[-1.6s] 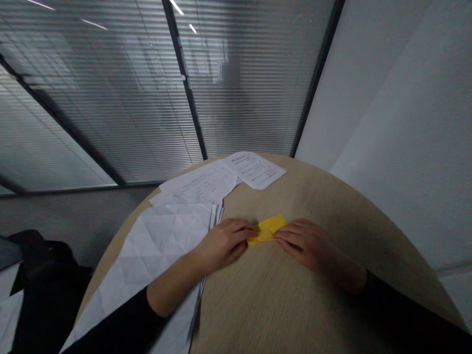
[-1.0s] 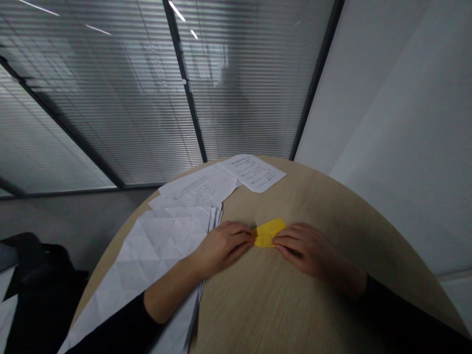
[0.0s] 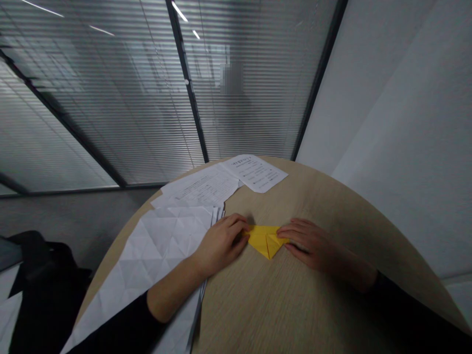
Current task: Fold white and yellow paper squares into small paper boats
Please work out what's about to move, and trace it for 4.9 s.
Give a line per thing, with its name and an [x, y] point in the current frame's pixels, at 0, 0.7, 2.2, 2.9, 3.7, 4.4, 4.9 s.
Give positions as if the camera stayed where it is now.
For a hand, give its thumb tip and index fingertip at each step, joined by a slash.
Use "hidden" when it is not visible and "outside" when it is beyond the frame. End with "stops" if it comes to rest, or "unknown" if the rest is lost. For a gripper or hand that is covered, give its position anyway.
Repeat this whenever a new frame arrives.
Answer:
yellow origami paper: [267, 240] [265, 241] [265, 239] [262, 238] [262, 230] stops
left hand: [247, 236]/[250, 235] [255, 243]/[249, 241] [253, 240]/[249, 240] [266, 257]/[249, 235] [257, 240]/[251, 233] [252, 232]/[252, 231] [255, 238]/[251, 231]

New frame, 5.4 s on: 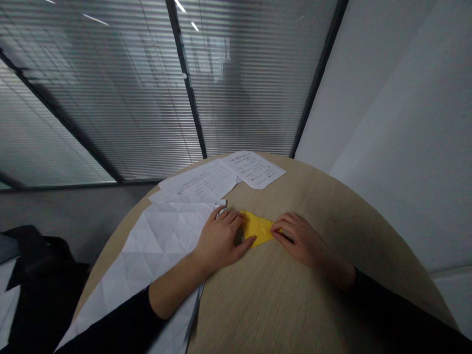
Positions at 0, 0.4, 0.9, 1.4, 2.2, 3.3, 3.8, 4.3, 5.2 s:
yellow origami paper: [257, 229] [260, 230] [261, 234] [261, 234] [264, 236] [267, 242] [268, 242] [268, 239] [267, 231]
left hand: [254, 238]/[248, 226] [243, 227]/[243, 228] [242, 228]/[245, 219] [242, 228]/[247, 228] [242, 231]/[249, 223] [242, 238]/[249, 239] [251, 241]/[251, 238] stops
right hand: [274, 232]/[272, 234] [280, 227]/[275, 226] [279, 228]/[272, 222] [280, 229]/[275, 232] [283, 226]/[279, 231] [284, 236]/[279, 239] [284, 238]/[277, 239] [283, 241]/[275, 237] [283, 231]/[276, 230]

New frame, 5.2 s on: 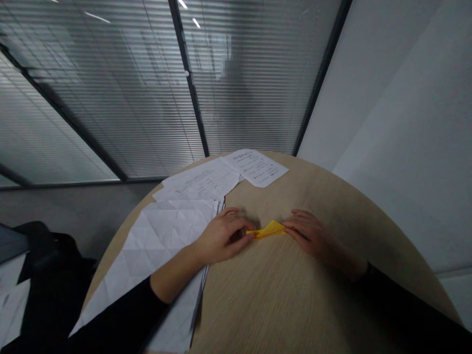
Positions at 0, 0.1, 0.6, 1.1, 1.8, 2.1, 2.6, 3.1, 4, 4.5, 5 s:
yellow origami paper: [269, 229] [269, 230] [266, 222] [263, 224] [263, 226] [263, 225] [264, 224] [264, 224] [265, 225] [265, 224] [260, 226]
left hand: [253, 238]/[254, 234] [255, 243]/[255, 232] [248, 228]/[249, 225] [245, 225]/[245, 228] [251, 232]/[251, 233] [249, 233]/[251, 234] [247, 232]/[252, 233] [248, 230]/[249, 232] [246, 230]/[252, 232] [247, 230]/[252, 230] [249, 226]/[255, 217]
right hand: [286, 229]/[279, 228] [286, 229]/[279, 228] [286, 226]/[285, 226] [285, 225]/[285, 227] [283, 232]/[277, 235] [284, 234]/[275, 236] [286, 235]/[273, 237] [283, 232]/[276, 236] [286, 234]/[277, 234] [285, 241]/[270, 232] [270, 225]/[264, 226]

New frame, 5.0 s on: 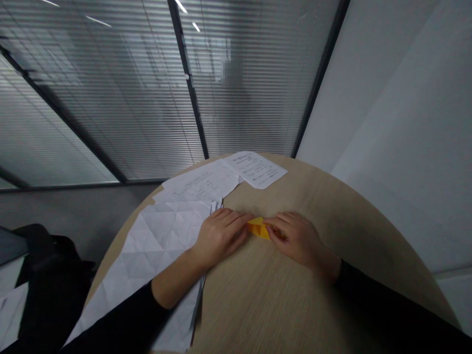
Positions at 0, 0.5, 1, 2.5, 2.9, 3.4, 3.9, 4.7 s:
yellow origami paper: [259, 228] [254, 225] [255, 227] [256, 235] [253, 235] [253, 236] [254, 234] [257, 235]
left hand: [248, 228]/[254, 219] [247, 230]/[245, 226] [242, 229]/[244, 223] [248, 230]/[248, 227] [244, 229]/[246, 226] [244, 231]/[250, 232] [246, 229]/[248, 226] [250, 232]/[252, 231]
right hand: [269, 227]/[263, 228] [263, 223]/[261, 221] [266, 225]/[263, 221] [266, 227]/[257, 220] [264, 230]/[259, 230] [260, 249]/[245, 227] [266, 233]/[256, 225] [268, 228]/[264, 230]

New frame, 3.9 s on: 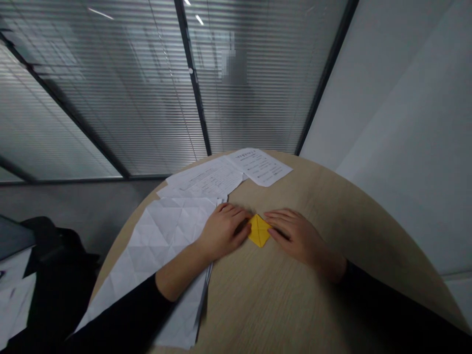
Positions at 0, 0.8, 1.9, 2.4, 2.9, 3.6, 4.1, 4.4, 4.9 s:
yellow origami paper: [259, 231] [262, 232] [265, 235] [262, 243] [262, 244] [266, 238] [267, 240] [267, 245] [265, 234]
left hand: [250, 226]/[252, 222] [255, 229]/[257, 227] [255, 235]/[254, 230] [252, 239]/[256, 242] [259, 242]/[257, 239] [256, 233]/[258, 231] [258, 239]/[263, 239] [259, 244]/[262, 244] [262, 245]/[264, 243]
right hand: [270, 230]/[261, 222] [273, 225]/[269, 227] [271, 233]/[264, 219] [273, 246]/[265, 248] [265, 246]/[263, 239] [269, 245]/[266, 237] [268, 249]/[263, 237] [267, 254]/[263, 245] [268, 245]/[272, 245]

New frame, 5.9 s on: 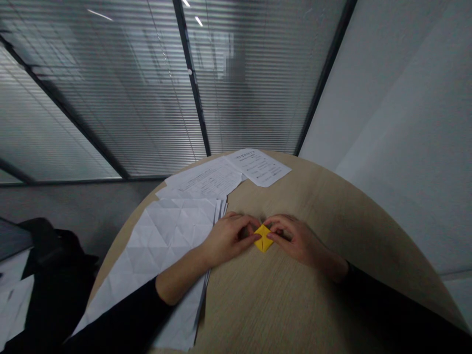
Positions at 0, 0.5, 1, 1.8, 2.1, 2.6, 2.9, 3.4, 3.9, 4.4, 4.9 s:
yellow origami paper: [263, 238] [264, 235] [265, 231] [262, 226] [264, 228] [265, 234] [265, 233] [264, 214] [260, 223] [262, 228] [257, 231]
left hand: [261, 236]/[261, 229] [258, 234]/[260, 229] [259, 237]/[260, 232] [258, 229]/[255, 229] [258, 229]/[261, 226] [261, 232]/[264, 228] [258, 227]/[259, 227] [244, 212]/[244, 214] [260, 234]/[253, 216] [259, 234]/[256, 224] [261, 236]/[256, 230]
right hand: [268, 234]/[264, 228] [269, 231]/[266, 225] [270, 229]/[268, 222] [270, 229]/[266, 228] [271, 229]/[268, 231] [270, 229]/[267, 232] [272, 225]/[272, 229] [283, 214]/[283, 216] [279, 220]/[281, 222] [271, 235]/[266, 225] [270, 234]/[262, 235]

